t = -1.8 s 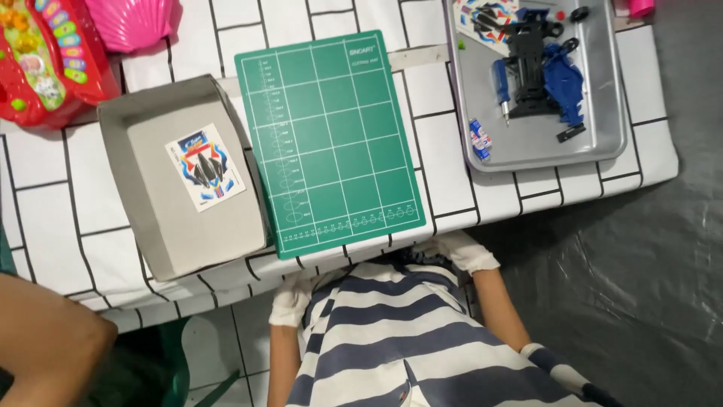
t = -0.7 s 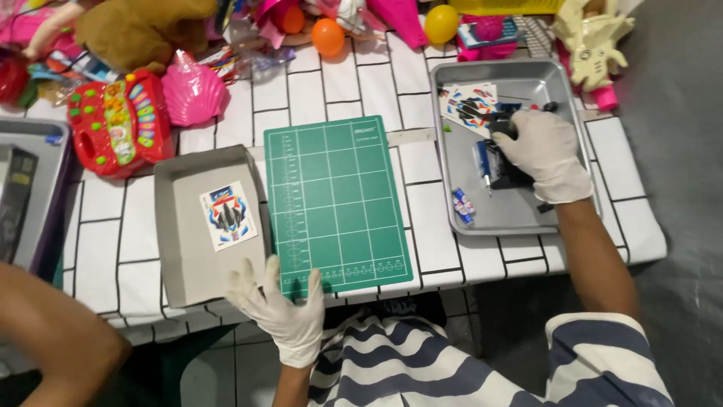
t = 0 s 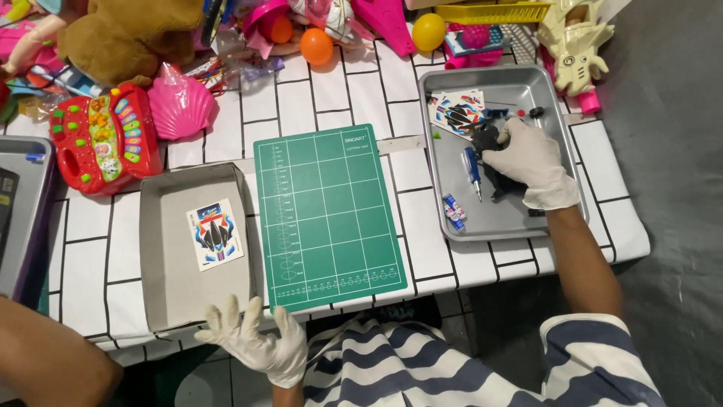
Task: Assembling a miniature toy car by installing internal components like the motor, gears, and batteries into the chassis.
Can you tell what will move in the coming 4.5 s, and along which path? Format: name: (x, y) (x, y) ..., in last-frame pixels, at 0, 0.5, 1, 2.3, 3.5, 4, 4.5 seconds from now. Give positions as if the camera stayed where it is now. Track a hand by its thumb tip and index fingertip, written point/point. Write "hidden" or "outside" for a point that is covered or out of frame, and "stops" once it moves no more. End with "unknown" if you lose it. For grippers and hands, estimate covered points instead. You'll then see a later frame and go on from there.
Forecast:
black toy car chassis: (495, 158) (509, 141) (460, 174) (302, 214) (304, 214) (309, 215) (315, 221)
blue toy car body shell: (519, 172) (519, 172) (519, 172) (518, 170) (504, 181) stops
left hand: (277, 307)/(252, 294) (300, 300)/(280, 290) (338, 272)/(325, 242) (306, 254)/(290, 243) (324, 244)/(290, 221) (324, 247)/(296, 226) (336, 252)/(308, 237)
right hand: (489, 155)/(503, 144) (515, 131)/(519, 117) (484, 173)/(455, 151) (528, 176)/(534, 158) (539, 175)/(542, 159) (547, 173)/(542, 157) (529, 175)/(533, 162)

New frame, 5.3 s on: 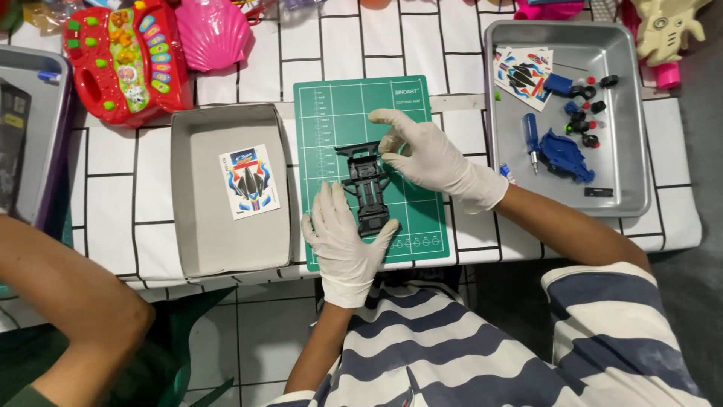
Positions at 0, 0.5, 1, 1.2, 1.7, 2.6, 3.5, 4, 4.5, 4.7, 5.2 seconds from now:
small metal contact plate: (457, 161) (361, 173) (360, 172) (364, 174) (361, 170) (358, 170) (371, 171) stops
left hand: (398, 219)/(336, 184) (403, 227)/(337, 181) (401, 229)/(344, 181) (402, 229)/(344, 181) (403, 228)/(346, 182) (401, 229)/(345, 182) (410, 240)/(339, 178) (407, 237)/(351, 173) stops
right hand: (385, 157)/(372, 118) (361, 169)/(358, 145) (360, 172)/(358, 153) (370, 170)/(366, 155) (365, 168)/(354, 148) (364, 173)/(355, 160) (415, 154)/(413, 135) (637, 126)/(627, 106) (620, 115)/(606, 101) (600, 96)/(585, 82) (610, 134)/(599, 122)

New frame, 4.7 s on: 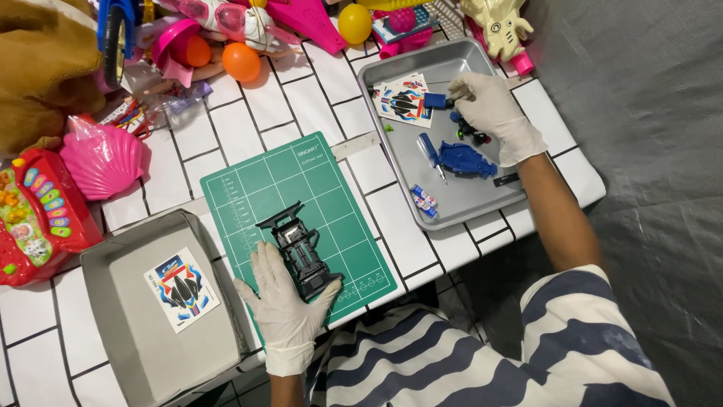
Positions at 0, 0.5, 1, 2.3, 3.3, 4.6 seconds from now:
blue toy car body shell: (465, 161) (465, 161) (464, 160) (465, 182) stops
right hand: (465, 101)/(448, 93) (485, 130)/(473, 122) (462, 174)/(457, 142) (476, 119)/(471, 111) (475, 112)/(461, 105) (475, 110)/(470, 109)

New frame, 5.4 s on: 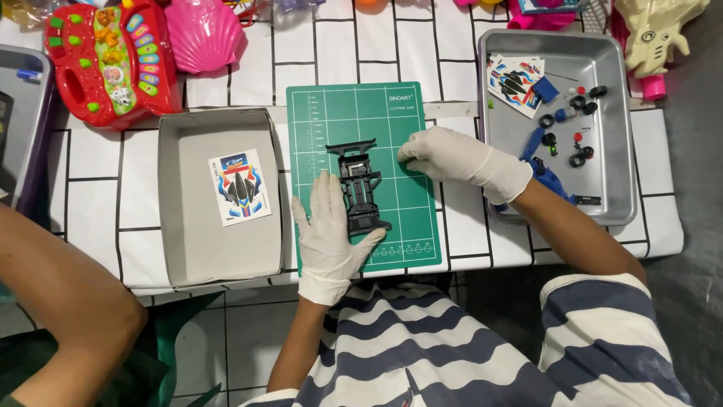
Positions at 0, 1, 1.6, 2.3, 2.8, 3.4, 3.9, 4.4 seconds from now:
small metal clip: hidden (391, 168) hidden hidden (366, 178) stops
right hand: (410, 166)/(398, 162) (385, 170)/(381, 166) (374, 170)/(382, 175) (373, 176)/(381, 181) (375, 184)/(377, 180) (375, 188)/(375, 184) (377, 185)/(369, 180) (375, 176)/(363, 173)

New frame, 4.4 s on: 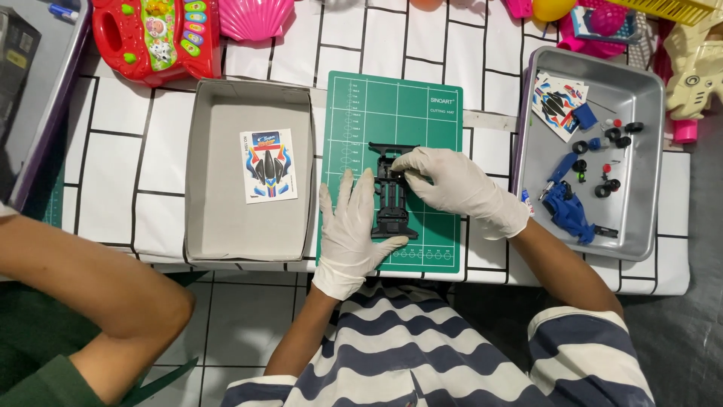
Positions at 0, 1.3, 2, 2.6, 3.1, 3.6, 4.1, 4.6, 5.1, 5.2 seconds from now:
small silver motor with blue cap: (598, 144) (598, 144) (598, 144) (618, 113) (639, 109) (609, 112) (530, 177) (449, 208) (460, 208) (460, 212)
left hand: (410, 240)/(373, 174) (426, 257)/(381, 170) (427, 253)/(382, 170) (422, 250)/(379, 171) (420, 253)/(379, 172) (418, 251)/(378, 174) (440, 254)/(434, 243) (453, 231)/(443, 216) (431, 229)/(418, 225) (435, 234)/(420, 228)
right hand: (406, 173)/(393, 168) (594, 151)/(572, 138) (622, 152)/(593, 134) (616, 126)/(624, 113) (638, 121)/(642, 107) (608, 123)/(617, 112) (515, 192)/(532, 168) (441, 216)/(445, 201) (473, 214)/(466, 185) (476, 221)/(466, 190)

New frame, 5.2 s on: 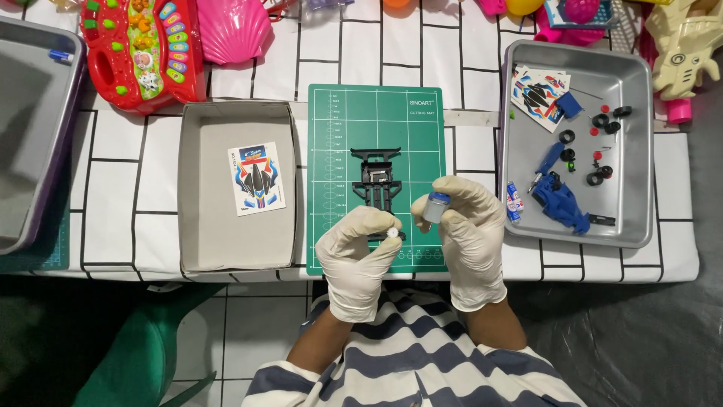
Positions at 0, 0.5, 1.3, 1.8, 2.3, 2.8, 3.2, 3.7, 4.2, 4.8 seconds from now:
small silver motor with blue cap: (435, 207) (425, 224) (468, 227) (481, 217) (470, 213) (460, 215) (436, 218) hidden hidden (417, 203)
tiny white pinion gear: (392, 233) (410, 242) hidden hidden hidden hidden hidden hidden hidden (399, 209)
left hand: (410, 230)/(394, 225) (418, 242)/(409, 228) (467, 236)/(456, 227) (487, 228)/(479, 226) (486, 217)/(474, 219) (484, 223)/(476, 202) (449, 230)/(440, 204) (436, 239)/(424, 211) (422, 236)/(410, 213) (405, 207)/(383, 172)
right hand: (446, 214)/(438, 184) (418, 233)/(431, 208) (462, 230)/(475, 214) (472, 218)/(482, 206) (464, 211)/(475, 197) (451, 208)/(459, 197) (434, 211)/(437, 199) (419, 210)/(424, 197) (407, 220)/(412, 207) (399, 213)/(418, 183)

